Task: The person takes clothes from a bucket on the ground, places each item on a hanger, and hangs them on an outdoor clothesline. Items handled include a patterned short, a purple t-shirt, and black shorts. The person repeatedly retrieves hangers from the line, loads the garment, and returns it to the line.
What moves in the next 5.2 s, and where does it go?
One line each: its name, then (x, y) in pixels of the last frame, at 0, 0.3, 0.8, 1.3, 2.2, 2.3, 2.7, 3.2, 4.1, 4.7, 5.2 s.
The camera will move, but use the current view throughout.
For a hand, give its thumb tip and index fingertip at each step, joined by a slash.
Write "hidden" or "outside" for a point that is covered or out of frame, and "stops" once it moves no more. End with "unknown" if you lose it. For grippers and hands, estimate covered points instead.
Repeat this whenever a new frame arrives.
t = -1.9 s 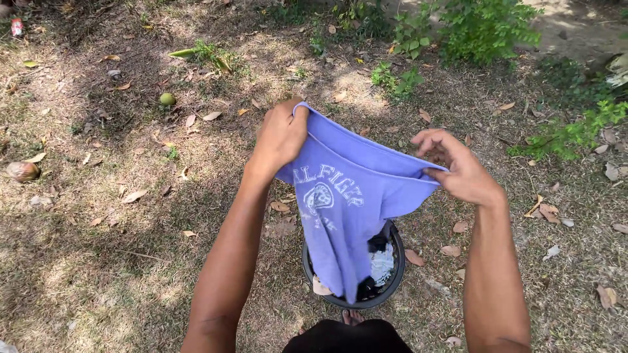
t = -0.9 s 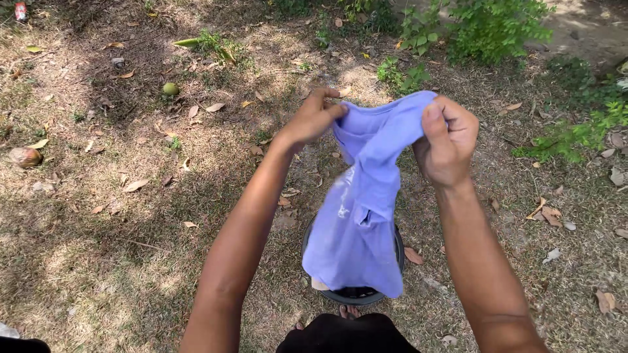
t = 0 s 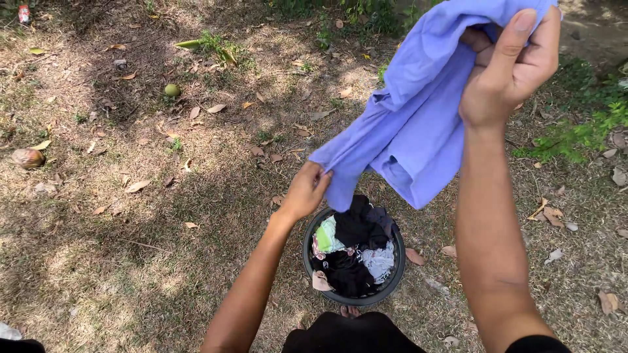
purple t-shirt: (422, 113) (390, 174) (343, 193) (343, 211) (349, 204) (346, 204) (330, 199) (378, 213) (396, 220) (366, 200) (392, 195)
left hand: (330, 175)/(324, 182) (330, 159)/(333, 175) (343, 133)/(343, 148) (348, 143)/(340, 168) (361, 151)/(365, 164) (367, 149)/(364, 165) (414, 190)/(414, 190) (464, 252)/(447, 261) (441, 234)/(442, 239) (292, 159)/(293, 173) (286, 174)/(282, 181)
right hand: (529, 15)/(509, 24) (436, 70)/(425, 81) (373, 159)/(374, 137) (373, 161)/(369, 150) (402, 155)/(398, 164) (387, 164)/(386, 158) (369, 180)/(358, 181) (385, 187)/(375, 191) (451, 246)/(445, 254) (467, 159)/(461, 172) (454, 138)/(449, 156)

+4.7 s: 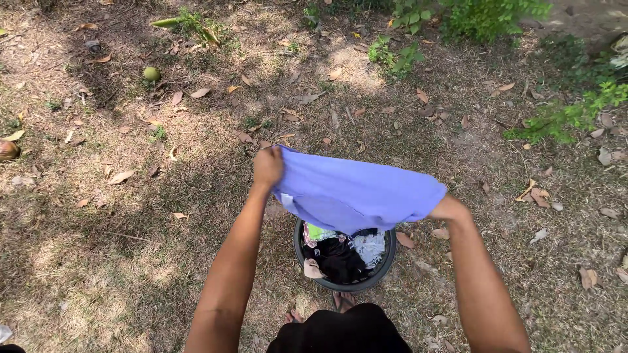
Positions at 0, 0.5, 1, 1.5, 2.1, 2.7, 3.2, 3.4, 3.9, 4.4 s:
purple t-shirt: (358, 191) (385, 186) (385, 237) (386, 205) (339, 196) (347, 150) (348, 182) (348, 204) (359, 205) (363, 204)
left hand: (282, 149)/(284, 163) (276, 165)/(273, 172) (372, 176)/(396, 150) (325, 217)/(331, 221) (335, 164)/(359, 114) (349, 149)/(349, 113) (334, 164)/(328, 156) (335, 178)/(314, 188) (335, 200)/(325, 198) (336, 210)/(334, 210)
right hand: (461, 150)/(455, 163) (449, 129)/(443, 148) (372, 197)/(403, 199) (438, 155)/(434, 160) (413, 144)/(414, 134) (335, 177)/(347, 163) (420, 130)/(427, 120) (417, 149)/(399, 147) (415, 182)/(411, 169) (411, 199)/(401, 189)

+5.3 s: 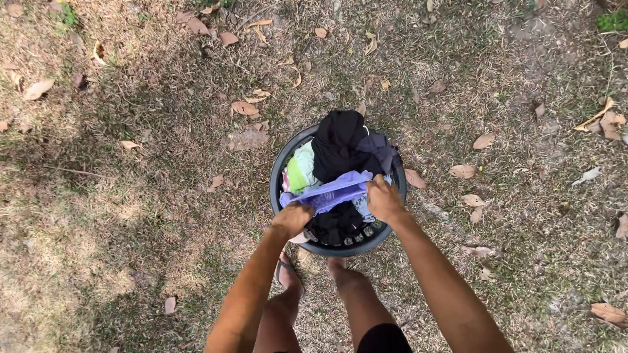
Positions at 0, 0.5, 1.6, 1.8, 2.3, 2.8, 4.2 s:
left hand: (302, 218)/(309, 218) (307, 224)/(317, 216) outside/(183, 340) outside outside outside outside
right hand: (373, 198)/(369, 192) (356, 192)/(353, 186) outside outside outside outside unknown

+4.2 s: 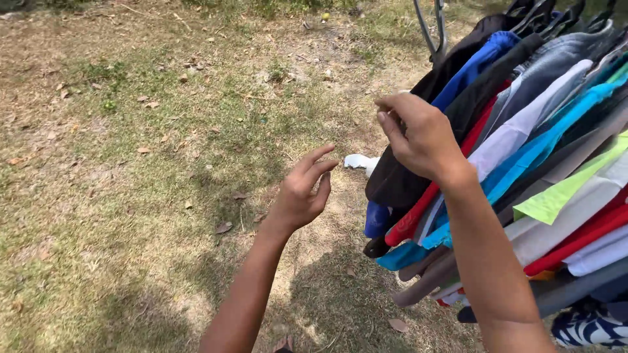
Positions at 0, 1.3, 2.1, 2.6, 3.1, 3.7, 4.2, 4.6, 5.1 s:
black plastic hanger: (434, 34) (392, 18) (358, 189) (386, 272) outside outside outside outside outside
left hand: (328, 174)/(341, 163) (353, 143)/(362, 131) (354, 203)/(361, 209) (379, 294)/(390, 299) outside outside outside outside outside
right hand: (378, 115)/(375, 106) (432, 69)/(432, 60) (406, 228)/(405, 213) (417, 302)/(424, 287) outside outside outside outside outside

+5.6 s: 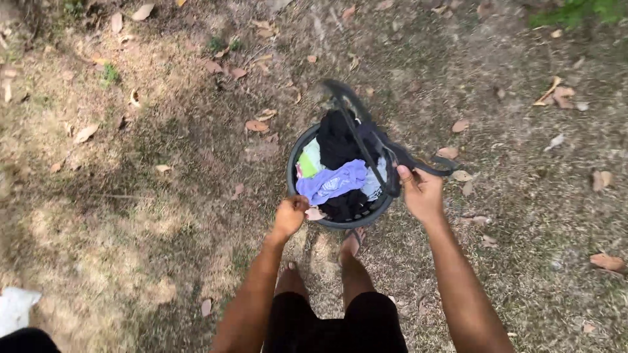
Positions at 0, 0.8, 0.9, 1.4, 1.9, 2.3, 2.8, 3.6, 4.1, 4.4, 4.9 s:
purple t-shirt: (332, 182) (332, 182) (321, 178) (324, 173) (333, 171) (318, 199) (326, 189) (305, 221) (307, 210) (316, 200) (318, 191)
black plastic hanger: (378, 147) (344, 154) (343, 158) (350, 165) (363, 150) (401, 131) (353, 141) (338, 163) (324, 185) (303, 161) (277, 165)
left hand: (307, 200)/(308, 203) (310, 191)/(301, 183) (303, 194)/(298, 184) (304, 182)/(303, 181) (323, 160)/(321, 164) (333, 152)/(333, 158) (306, 127)/(305, 131) (271, 162)/(268, 158) (254, 212)/(261, 183) (211, 212)/(220, 178) (199, 201)/(206, 171)
right hand: (398, 168)/(393, 163) (357, 165)/(355, 160) (357, 168)/(353, 164) (364, 175)/(361, 171) (379, 165)/(374, 162) (400, 173)/(387, 171) (372, 168)/(363, 171) (375, 166)/(370, 168) (366, 173)/(368, 146) (430, 185)/(453, 131) (512, 136)/(502, 132)

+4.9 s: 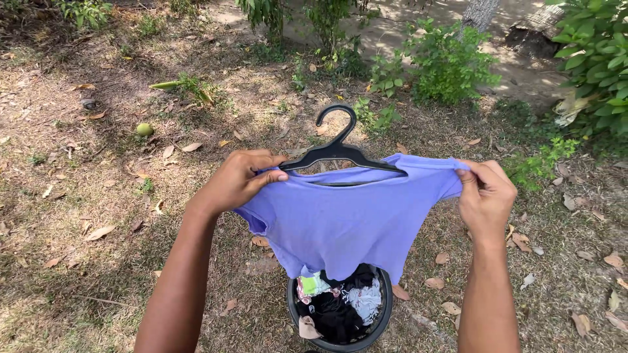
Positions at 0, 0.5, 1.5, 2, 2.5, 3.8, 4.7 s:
purple t-shirt: (341, 218) (317, 228) (314, 232) (325, 235) (332, 225) (322, 222) (300, 228)
black plastic hanger: (336, 159) (340, 166) (338, 172) (337, 171) (326, 162) (359, 160) (313, 163)
left hand: (287, 175)/(293, 162) (288, 180)/(296, 165) (289, 184)/(297, 174) (289, 184)/(295, 174) (275, 183)/(284, 169) (264, 189)/(260, 147) (241, 181)/(244, 174)
right hand: (459, 162)/(454, 161) (406, 179)/(400, 162) (399, 173)/(395, 182) (404, 171)/(403, 162) (432, 192)/(429, 177) (389, 171)/(391, 154) (379, 161)/(374, 159)

